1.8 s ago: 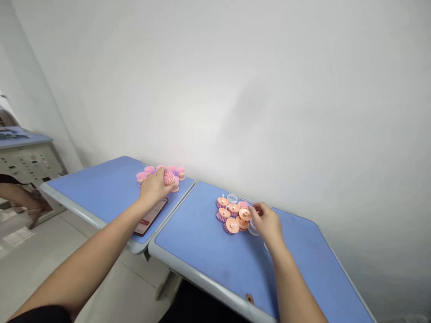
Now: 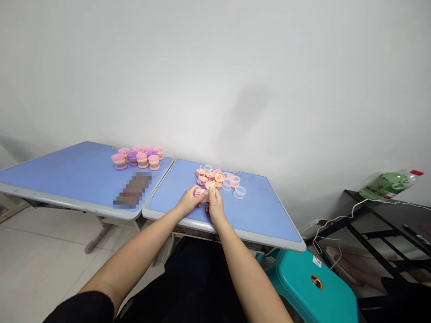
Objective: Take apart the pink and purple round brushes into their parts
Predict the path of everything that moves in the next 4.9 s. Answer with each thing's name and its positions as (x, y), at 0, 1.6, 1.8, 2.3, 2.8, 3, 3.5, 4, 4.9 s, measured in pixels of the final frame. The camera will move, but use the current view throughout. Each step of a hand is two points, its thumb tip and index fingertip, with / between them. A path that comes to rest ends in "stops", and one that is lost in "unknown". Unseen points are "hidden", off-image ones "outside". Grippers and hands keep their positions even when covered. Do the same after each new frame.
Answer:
pink bristle brush head: (199, 192) (198, 193) (199, 190) (195, 184) stops
clear plastic brush cup: (206, 195) (214, 193) (221, 193) (222, 194) (206, 205) (204, 207) (205, 205) (203, 202) (204, 202)
peach brush cap: hidden (219, 201) (221, 202) (222, 203) (212, 208) (211, 208) (209, 208) (208, 205) (211, 200)
left hand: (209, 192)/(201, 195) (202, 186)/(200, 198) (202, 186)/(200, 187) (199, 187)/(195, 181) (215, 214)/(215, 198) (212, 213)/(207, 209) (205, 195)/(200, 206) (203, 198)/(204, 202) (207, 202)/(207, 195)
right hand: (209, 187)/(208, 193) (219, 197)/(220, 194) (226, 195)/(221, 195) (229, 195)/(222, 195) (219, 199)/(209, 204) (217, 201)/(207, 209) (204, 214)/(210, 199) (209, 205)/(208, 201) (210, 202)/(208, 199)

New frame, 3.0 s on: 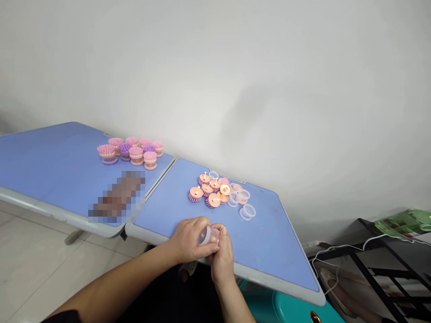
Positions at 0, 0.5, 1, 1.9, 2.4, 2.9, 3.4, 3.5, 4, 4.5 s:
clear plastic brush cup: (206, 235) (208, 232) (205, 227) (206, 225) (208, 219) (228, 211) (227, 209) stops
peach brush cap: (215, 237) (214, 237) (212, 232) (217, 226) (243, 220) (233, 217) (235, 212) stops
left hand: (216, 243)/(209, 234) (210, 218)/(201, 230) (207, 221)/(205, 223) (211, 227)/(210, 214) (212, 224)/(206, 216) (223, 218)/(231, 214) (227, 214)/(236, 206) (228, 212)/(235, 201) (159, 159)/(152, 150) (158, 167)/(157, 158)
right hand: (224, 228)/(209, 233) (205, 243)/(215, 224) (213, 233)/(211, 223) (215, 228)/(211, 220) (234, 224)/(243, 217) (237, 222)/(237, 215) (229, 225)/(229, 219) (228, 224)/(230, 218) (227, 225)/(228, 221) (228, 224)/(227, 220)

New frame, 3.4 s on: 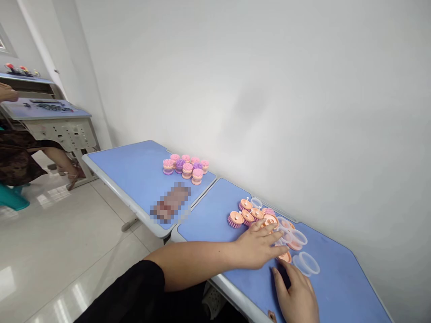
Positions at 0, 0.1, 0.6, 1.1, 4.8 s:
pink bristle brush head: (197, 173) (197, 173) (197, 172) (197, 171) (270, 218)
clear plastic brush cup: (197, 179) (197, 179) hidden hidden (276, 224)
peach brush cap: (197, 183) (197, 183) hidden hidden (288, 226)
left hand: (274, 254)/(287, 248) (277, 252)/(287, 241) (207, 175)/(202, 166) (205, 182)/(205, 173) (275, 217)/(272, 206)
right hand: (275, 268)/(275, 261) (275, 268)/(277, 260) (273, 267)/(273, 262) (274, 267)/(273, 262) (287, 216)/(278, 219)

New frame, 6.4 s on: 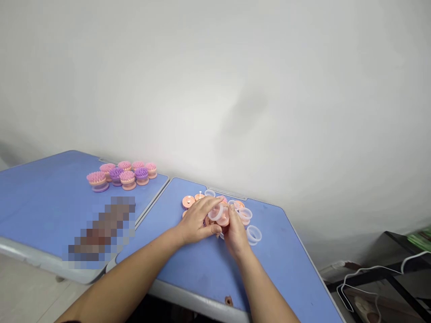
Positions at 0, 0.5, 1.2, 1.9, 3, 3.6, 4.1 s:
clear plastic brush cup: (216, 213) (212, 214) (207, 210) (206, 210) (203, 202) (215, 212) (215, 212)
peach brush cap: (224, 217) (218, 218) (213, 217) (214, 213) (228, 217) (224, 211) (224, 211)
left hand: (223, 226)/(224, 202) (219, 212)/(212, 215) (214, 205)/(212, 208) (209, 194)/(207, 214) (204, 209)/(205, 195) (195, 196)/(193, 186) (128, 187)/(132, 180)
right hand: (231, 203)/(213, 213) (218, 212)/(213, 214) (217, 209)/(212, 213) (211, 222)/(211, 207) (230, 208)/(234, 211) (225, 210)/(227, 214) (224, 210)/(226, 213)

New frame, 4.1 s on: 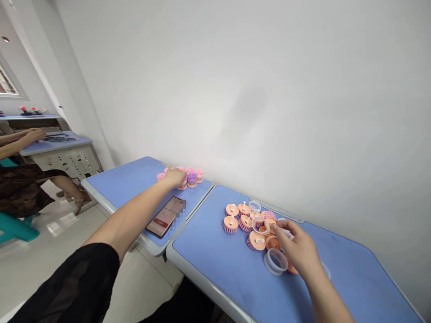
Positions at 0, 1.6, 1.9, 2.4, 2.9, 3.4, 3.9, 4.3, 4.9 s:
pink bristle brush head: (182, 179) (269, 223) (267, 219) (272, 217) (268, 221) (250, 200) (233, 194) (238, 197) (238, 197)
clear plastic brush cup: hidden (277, 228) (276, 226) (280, 224) (276, 224) (292, 220) (283, 218) (278, 218) (266, 226)
peach brush cap: hidden (285, 228) (287, 227) (290, 223) (288, 224) (308, 225) (295, 223) (285, 225) (274, 229)
left hand: (182, 185)/(186, 180) (277, 238)/(274, 217) (277, 230)/(270, 218) (278, 236)/(273, 210) (277, 223)/(268, 228) (254, 212)/(252, 198) (231, 200)/(227, 192) (238, 191)/(234, 189) (276, 231)/(268, 223)
right hand: (274, 224)/(275, 228) (279, 216)/(276, 226) (279, 218)/(277, 224) (283, 217)/(281, 222) (281, 218)/(281, 221) (302, 216)/(298, 220) (290, 216)/(288, 218) (288, 216)/(281, 220) unknown

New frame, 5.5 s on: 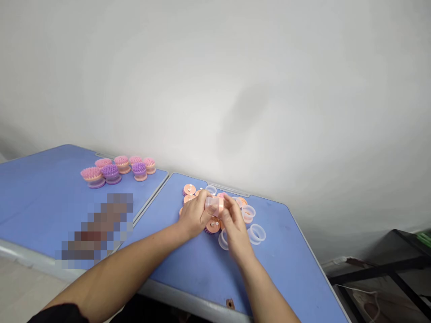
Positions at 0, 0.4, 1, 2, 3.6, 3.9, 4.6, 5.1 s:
clear plastic brush cup: (212, 206) (212, 206) (209, 208) (200, 218) (193, 217) stops
peach brush cap: (220, 206) (220, 209) (216, 213) (259, 218) stops
purple round brush: (139, 171) (139, 171) (139, 171) (139, 171) (131, 177) (171, 166) (234, 213) (231, 214)
left hand: (216, 203)/(212, 201) (215, 200)/(213, 202) (209, 187)/(206, 211) (196, 224)/(204, 216) (140, 176)/(140, 166) (180, 160)/(180, 158) (236, 219)/(238, 202) (223, 218)/(227, 211)
right hand: (222, 209)/(220, 198) (216, 214)/(216, 199) (215, 218)/(211, 202) (257, 203)/(263, 205) unknown

